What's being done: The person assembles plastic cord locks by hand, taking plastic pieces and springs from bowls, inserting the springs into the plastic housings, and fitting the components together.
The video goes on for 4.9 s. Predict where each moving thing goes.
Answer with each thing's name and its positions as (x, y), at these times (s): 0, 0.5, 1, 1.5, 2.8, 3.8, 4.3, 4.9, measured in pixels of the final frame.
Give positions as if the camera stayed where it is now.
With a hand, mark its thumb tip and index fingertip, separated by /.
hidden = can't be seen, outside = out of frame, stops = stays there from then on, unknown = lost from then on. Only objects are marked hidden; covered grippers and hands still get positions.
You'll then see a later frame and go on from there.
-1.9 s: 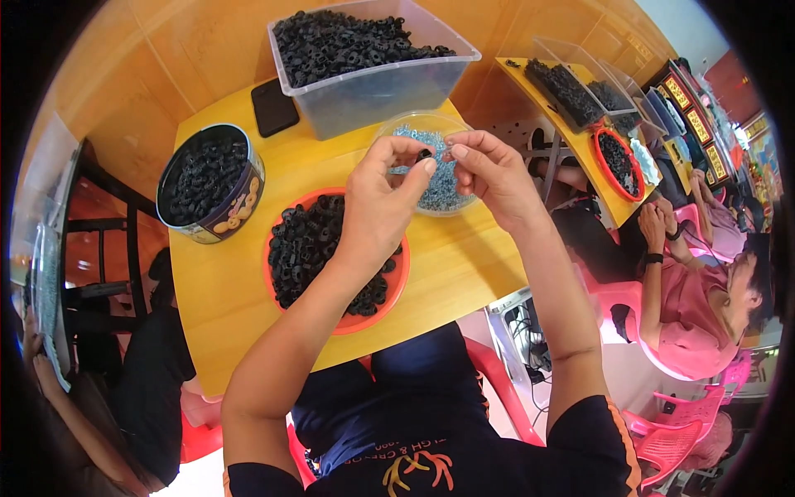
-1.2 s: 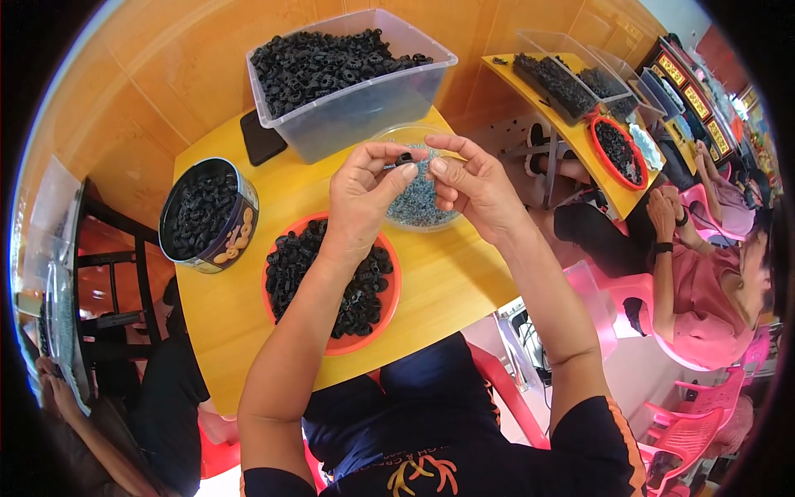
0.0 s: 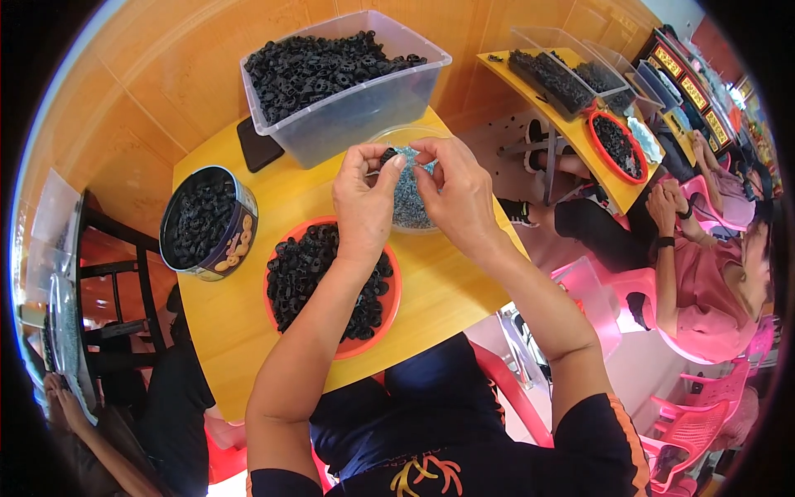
black plastic cord lock housing: (389, 155) (392, 169) (393, 237) (304, 305) (328, 377) (323, 370) (326, 348) (335, 328)
small metal spring: (414, 159) (411, 163) (400, 236) hidden (330, 376) (325, 370) hidden hidden
left hand: (399, 158)/(389, 151) (401, 177)/(396, 162) (398, 251)/(393, 236) (310, 319)/(301, 298) (338, 385)/(330, 370) (332, 378)/(325, 365) (335, 358)/(322, 341) (340, 337)/(333, 321)
right hand: (420, 168)/(422, 146) (422, 165)/(419, 157) (405, 236)/(401, 226) (370, 273)/(366, 250) (357, 323)/(344, 317) (348, 338)/(343, 327) (343, 326)/(339, 312) (350, 326)/(339, 314)

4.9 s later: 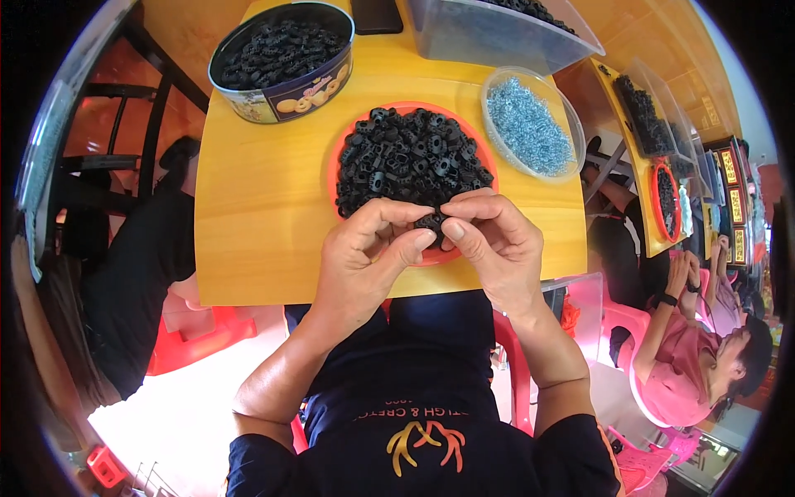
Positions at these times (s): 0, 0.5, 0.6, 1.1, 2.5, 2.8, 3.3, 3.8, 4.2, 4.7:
black plastic cord lock housing: (425, 224) (435, 232) (436, 235) (442, 226) (452, 233) (451, 239) (447, 246) (412, 193) (378, 142) hidden
black plastic cord lock plunger: (440, 221) (442, 232) (444, 236) (449, 227) (460, 234) (456, 241) (449, 246) (420, 192) (383, 143) hidden
left hand: (427, 236)/(424, 215) (428, 243)/(430, 225) (431, 248)/(434, 230) (433, 236)/(441, 214) (446, 243)/(452, 224) (445, 247)/(450, 232) (438, 247)/(443, 239) (400, 199)/(404, 180) (367, 154)/(371, 137) (293, 86)/(290, 69)
right hand: (451, 228)/(447, 209) (460, 233)/(462, 226) (463, 237)/(464, 230) (460, 228)/(463, 225) (476, 242)/(485, 235) (468, 247)/(478, 242) (453, 258)/(469, 246) (466, 213)/(468, 213) (454, 220)/(460, 221) (438, 214)/(442, 206)

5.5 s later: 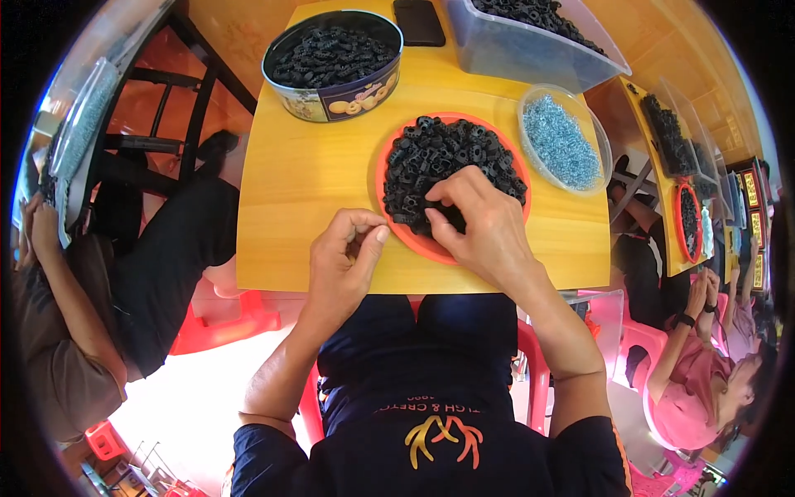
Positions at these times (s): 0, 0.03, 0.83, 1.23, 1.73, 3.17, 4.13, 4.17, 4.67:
black plastic cord lock housing: hidden hidden hidden hidden (320, 201) (487, 232) (482, 267) (485, 267) (474, 246)
left hand: (381, 229)/(378, 224) (383, 230)/(380, 223) (448, 219)/(452, 202) (367, 189)/(386, 176) (299, 159)/(308, 152) (486, 242)/(491, 219) (476, 276)/(484, 260) (478, 275)/(486, 259) (471, 255)/(477, 239)
right hand: (437, 211)/(441, 199) (440, 211)/(444, 199) (479, 222)/(481, 208) (513, 225)/(514, 212) (491, 262)/(492, 247) (501, 236)/(494, 222) (500, 267)/(496, 257) (503, 263)/(500, 255) (587, 168)/(589, 162)

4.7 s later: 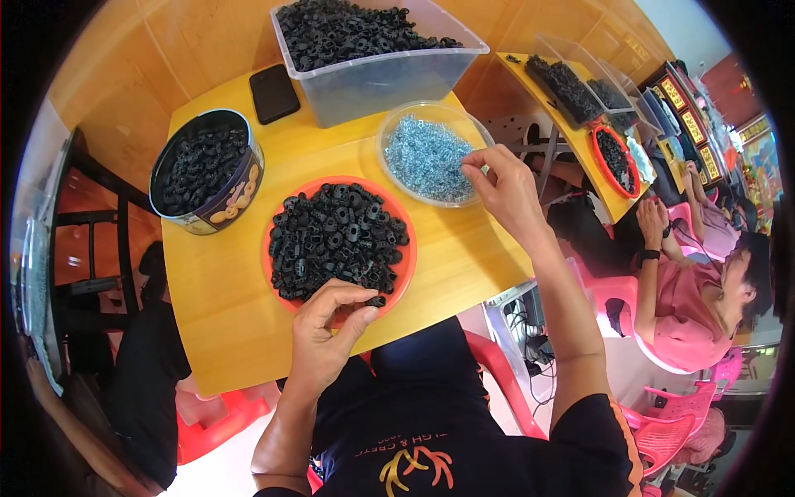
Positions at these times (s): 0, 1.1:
right hand: (471, 172)/(471, 164) (464, 146)/(461, 142)

